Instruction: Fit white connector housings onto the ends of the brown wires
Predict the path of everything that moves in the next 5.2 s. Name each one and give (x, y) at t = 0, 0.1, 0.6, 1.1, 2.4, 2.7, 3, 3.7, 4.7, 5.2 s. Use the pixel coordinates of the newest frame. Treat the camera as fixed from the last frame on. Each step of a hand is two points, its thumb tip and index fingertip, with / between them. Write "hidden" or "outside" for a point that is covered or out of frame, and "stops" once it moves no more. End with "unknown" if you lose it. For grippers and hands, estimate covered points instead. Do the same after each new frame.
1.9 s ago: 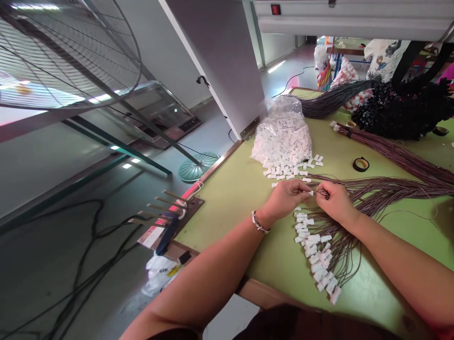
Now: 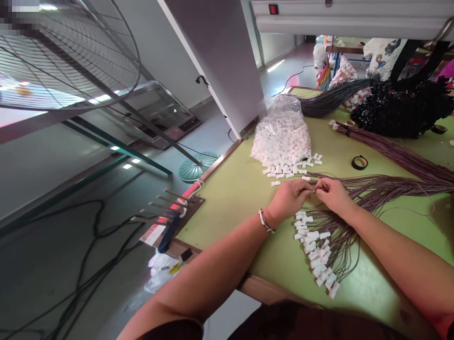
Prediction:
white connector housing: (313, 191) (313, 190) (305, 214) (300, 204) (300, 204) (300, 204) (300, 204) (300, 204) hidden hidden
white connector housing: (275, 183) (275, 183) (275, 183) (285, 185) (302, 185) (303, 185) (303, 185) (306, 193) (308, 195) (300, 202)
brown wire: (319, 190) (319, 190) (323, 214) (315, 206) (315, 206) (315, 206) (315, 206) hidden hidden hidden
brown wire: hidden hidden (315, 183) (314, 187) (315, 186) (316, 186) (317, 186) (316, 195) (317, 194) hidden
left hand: (310, 192)/(313, 195) (308, 191)/(311, 192) (300, 218)/(306, 221) (287, 189)/(290, 185) (301, 186)/(302, 178) (304, 188)/(311, 179) (305, 188)/(306, 185) (309, 197)/(308, 195) (309, 198)/(310, 196) (305, 178)/(308, 177)
right hand: (316, 191)/(319, 194) (316, 190)/(319, 194) (312, 188)/(308, 185) (313, 191)/(315, 194) (317, 189)/(317, 194) (319, 191)/(316, 192) (318, 189)/(315, 192) (313, 197)/(316, 201) (313, 196)/(318, 201) (318, 182)/(316, 181)

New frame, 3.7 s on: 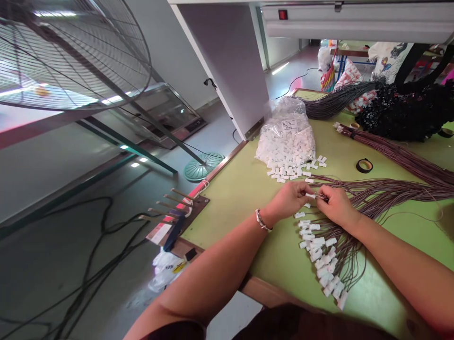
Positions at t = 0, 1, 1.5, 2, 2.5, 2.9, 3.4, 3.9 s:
white connector housing: (311, 195) (312, 198) (305, 204) (305, 204) hidden hidden hidden hidden
white connector housing: hidden hidden hidden (299, 176) (311, 195) (310, 195) (306, 184) (312, 187)
brown wire: hidden hidden (325, 181) (324, 185) (322, 190) (319, 187) (321, 187) (323, 189)
left hand: (313, 199)/(312, 197) (313, 201)/(314, 199) (309, 180)/(313, 179) (300, 178)/(301, 178) (316, 190)/(311, 194) (315, 191)/(309, 193) (306, 188)/(308, 183) (313, 189)/(309, 190)
right hand: (317, 199)/(320, 204) (318, 199)/(323, 203) (323, 184)/(321, 183) (324, 189)/(325, 191) (320, 194)/(322, 195) (318, 187)/(324, 193) (325, 191)/(326, 195) (326, 192)/(323, 194)

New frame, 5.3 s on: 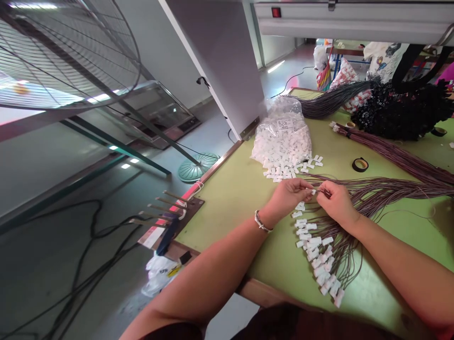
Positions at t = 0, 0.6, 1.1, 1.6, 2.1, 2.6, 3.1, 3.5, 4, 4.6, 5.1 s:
white connector housing: hidden hidden (278, 178) (283, 179) (304, 195) (301, 186) (303, 187) (306, 189) (309, 194) (313, 191) (314, 191)
brown wire: hidden hidden (319, 184) (317, 188) (314, 192) (316, 188) (316, 189) stops
left hand: (312, 192)/(312, 191) (311, 198)/(311, 198) (274, 180)/(278, 178) (282, 179)/(289, 179) (308, 190)/(303, 192) (303, 182)/(301, 185) (305, 182)/(301, 187) (311, 191)/(307, 189) (317, 196)/(310, 193) (309, 193)/(311, 194) (312, 192)/(312, 194)
right hand: (320, 195)/(321, 197) (319, 188)/(320, 193) (317, 189)/(315, 188) (317, 192)/(317, 194) (312, 194)/(314, 198) (317, 191)/(317, 195) (317, 192)/(317, 197) (318, 194)/(313, 195) (318, 196)/(315, 200) (318, 192)/(320, 198) (318, 193)/(320, 195)

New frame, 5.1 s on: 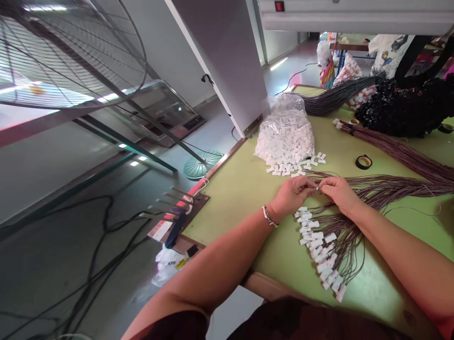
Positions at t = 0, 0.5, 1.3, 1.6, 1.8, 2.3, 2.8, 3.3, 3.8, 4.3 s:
white connector housing: (316, 188) (319, 186) (312, 184) (311, 184) (312, 186) (316, 190) (313, 200) (307, 203) stops
white connector housing: hidden hidden hidden hidden hidden hidden hidden (278, 174) (279, 167) (307, 186)
brown wire: (321, 188) (324, 188) (322, 185) (321, 184) (321, 185) (322, 188) (328, 205) (324, 207) stops
left hand: (314, 189)/(314, 191) (315, 188)/(319, 188) (316, 183)/(310, 183) (313, 185)/(310, 184) (316, 187)/(311, 185) (320, 191)/(315, 190) (315, 207)/(316, 205) (274, 174)/(280, 173) (278, 166)/(282, 166) (312, 182)/(308, 188)
right hand: (320, 190)/(322, 192) (321, 188)/(323, 189) (323, 188)/(322, 191) (322, 187)/(323, 193) (322, 187)/(321, 191) (321, 190)/(324, 195) (322, 183)/(322, 187) (322, 186)/(318, 183) (325, 190)/(325, 190) (324, 192)/(326, 193)

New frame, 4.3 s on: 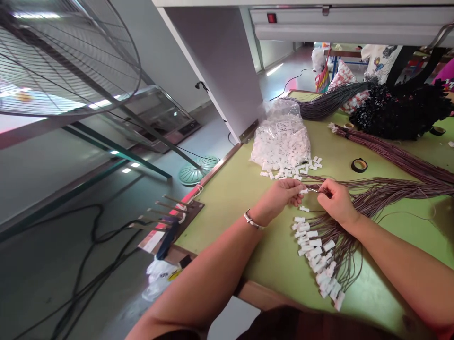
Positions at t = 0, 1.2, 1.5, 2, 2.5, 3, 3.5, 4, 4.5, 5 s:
white connector housing: (304, 191) (306, 192) (307, 193) (309, 193) (312, 193) (309, 193) (307, 204) (302, 210) (302, 210) hidden
white connector housing: hidden hidden hidden hidden hidden hidden hidden (285, 178) (301, 187) (306, 190)
brown wire: (319, 191) (318, 192) (318, 192) (318, 193) (319, 192) (318, 192) (321, 207) hidden hidden hidden
left hand: (308, 187)/(304, 193) (310, 194)/(307, 193) (311, 194)/(308, 194) (311, 195)/(309, 195) (311, 194)/(313, 198) (310, 195)/(308, 195) (310, 208)/(310, 208) (285, 181)/(288, 181) (301, 186)/(298, 184) (308, 187)/(304, 189)
right hand: (321, 197)/(323, 197) (318, 193)/(317, 195) (317, 194)/(317, 196) (317, 195)/(317, 197) (317, 193)/(320, 197) (318, 195)/(320, 198) (317, 188)/(319, 192) (319, 190)/(318, 190) (319, 192)/(319, 195) (319, 196)/(318, 199)

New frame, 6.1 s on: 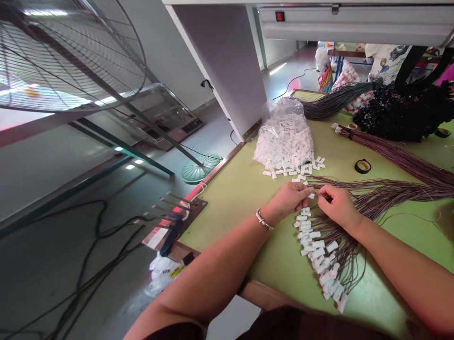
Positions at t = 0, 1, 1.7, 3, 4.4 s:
left hand: (315, 190)/(306, 201) (317, 195)/(313, 193) (312, 200)/(312, 200) (309, 188)/(308, 182) (311, 186)/(309, 186)
right hand: (321, 198)/(320, 202) (320, 196)/(320, 198) (318, 198)/(319, 199) (322, 192)/(323, 197) (323, 190)/(319, 191)

